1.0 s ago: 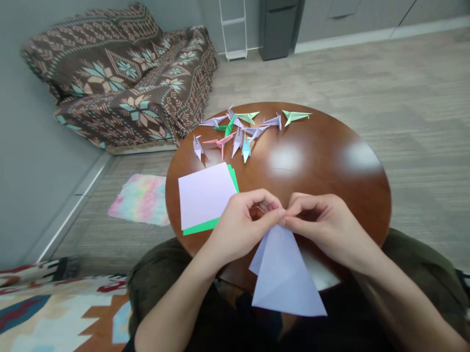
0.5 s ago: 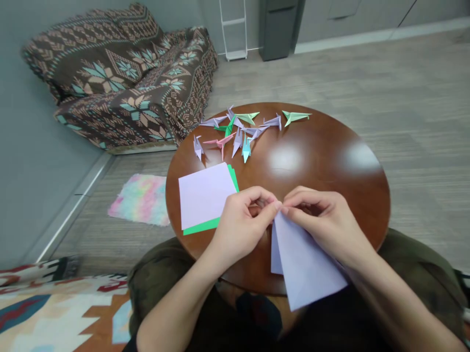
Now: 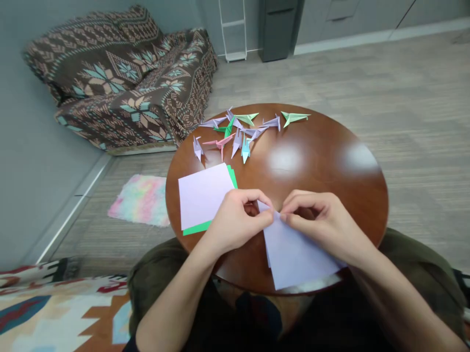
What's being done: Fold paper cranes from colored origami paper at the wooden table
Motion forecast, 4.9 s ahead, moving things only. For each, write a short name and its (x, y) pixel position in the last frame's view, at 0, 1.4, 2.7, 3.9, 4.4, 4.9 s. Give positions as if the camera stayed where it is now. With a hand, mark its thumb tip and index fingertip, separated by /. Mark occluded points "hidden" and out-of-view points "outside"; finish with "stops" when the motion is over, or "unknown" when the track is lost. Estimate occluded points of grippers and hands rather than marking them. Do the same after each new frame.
lavender origami paper sheet: (297, 251) (288, 239) (271, 208) (273, 255) (277, 258) (279, 264)
left hand: (271, 216)/(273, 217) (279, 200)/(269, 205) (244, 198)/(234, 203) (293, 213)/(285, 218) (293, 212)/(284, 218) (292, 216)/(285, 218)
right hand: (283, 219)/(284, 229) (285, 216)/(289, 224) (302, 195)/(309, 198) (284, 212)/(290, 214) (287, 206)/(292, 215) (287, 211)/(297, 225)

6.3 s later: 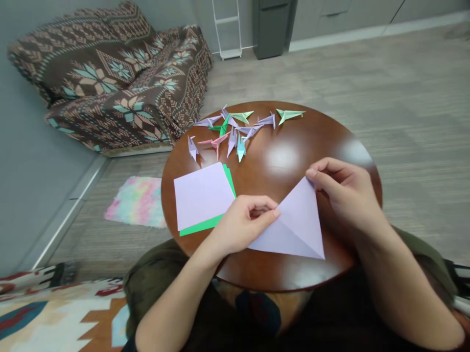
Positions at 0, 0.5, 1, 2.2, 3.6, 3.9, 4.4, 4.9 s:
lavender origami paper sheet: (294, 226) (279, 211) (279, 258) (268, 213) (271, 195) (267, 196) (270, 184) (276, 198)
left hand: (286, 215)/(282, 222) (273, 205)/(268, 215) (279, 204)/(269, 204) (261, 188)/(254, 199) (292, 223)/(279, 175) (260, 186)/(264, 192) (242, 189)/(252, 182) (251, 192)/(260, 183)
right hand: (306, 172)/(311, 180) (291, 179)/(293, 184) (271, 218)/(279, 227) (275, 204)/(281, 213) (261, 211)/(268, 212) (273, 200)/(275, 210) (302, 177)/(293, 174) (311, 181)/(311, 168)

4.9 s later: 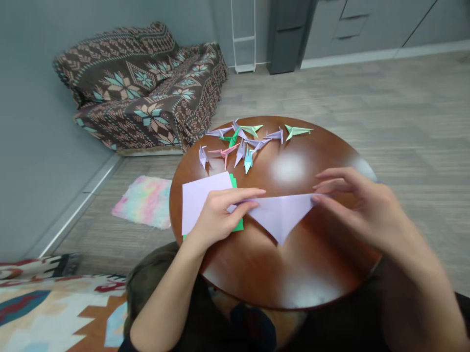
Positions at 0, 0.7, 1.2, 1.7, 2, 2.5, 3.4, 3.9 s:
lavender origami paper sheet: (280, 212) (276, 214) (277, 217) (276, 224) (284, 229) (274, 216) (282, 239) (282, 242)
left hand: (256, 204)/(265, 197) (271, 206)/(277, 206) (271, 211)/(279, 211) (267, 204)/(275, 209) (283, 208)/(281, 199) (272, 204)/(272, 195) (287, 216)/(288, 203) (286, 216)/(289, 210)
right hand: (315, 199)/(315, 186) (290, 206)/(284, 205) (285, 209)/(282, 217) (283, 210)/(281, 213) (288, 207)/(288, 210) (292, 203)/(301, 199) (286, 208)/(302, 224) (292, 204)/(299, 213)

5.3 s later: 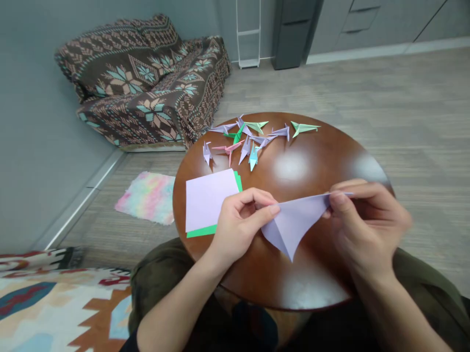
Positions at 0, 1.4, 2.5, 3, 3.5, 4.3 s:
lavender origami paper sheet: (294, 220) (288, 240) (295, 236) (280, 229) (293, 241) (318, 261)
left hand: (284, 209)/(274, 212) (294, 214)/(296, 209) (292, 214)/(287, 218) (285, 207)/(281, 210) (294, 220)/(289, 225) (305, 221)/(298, 225)
right hand: (330, 193)/(337, 202) (297, 205)/(305, 212) (288, 213)/(292, 221) (286, 214)/(290, 222) (304, 204)/(312, 214) (294, 224)/(298, 239)

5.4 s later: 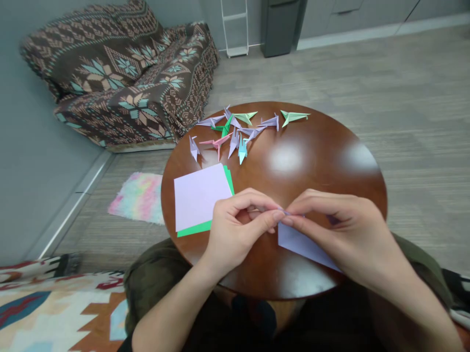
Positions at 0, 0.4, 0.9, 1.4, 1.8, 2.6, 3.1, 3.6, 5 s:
lavender origami paper sheet: (303, 243) (301, 227) (303, 234) (297, 231) stops
left hand: (293, 217)/(282, 216) (273, 203)/(268, 206) (285, 221)/(278, 213) (283, 218)/(275, 209) (285, 217)/(277, 210) (281, 210)/(274, 211) (284, 212)/(276, 213) (282, 211)/(274, 212) (277, 210)/(273, 214)

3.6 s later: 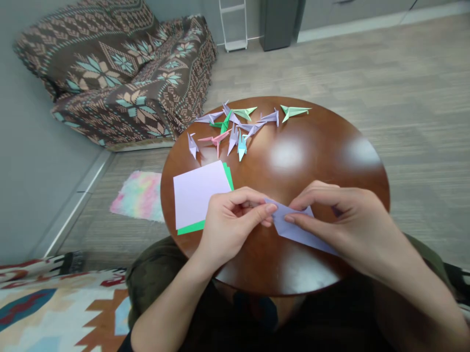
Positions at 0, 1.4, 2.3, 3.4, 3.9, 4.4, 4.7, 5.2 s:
lavender origami paper sheet: (297, 227) (295, 229) (285, 224) (264, 230) (274, 219) (284, 223) (290, 226) (291, 222)
left hand: (283, 208)/(274, 210) (278, 207)/(273, 211) (273, 201)/(271, 205) (274, 204)/(276, 196) (263, 200)/(261, 193) (265, 213)/(265, 201) (269, 215)/(268, 203) (255, 206)/(255, 197)
right hand: (285, 214)/(289, 223) (280, 218)/(284, 222) (273, 216)/(278, 216) (278, 199)/(287, 214) (277, 204)/(276, 205) (275, 209)/(275, 212) (268, 218)/(276, 226) (276, 209)/(277, 213)

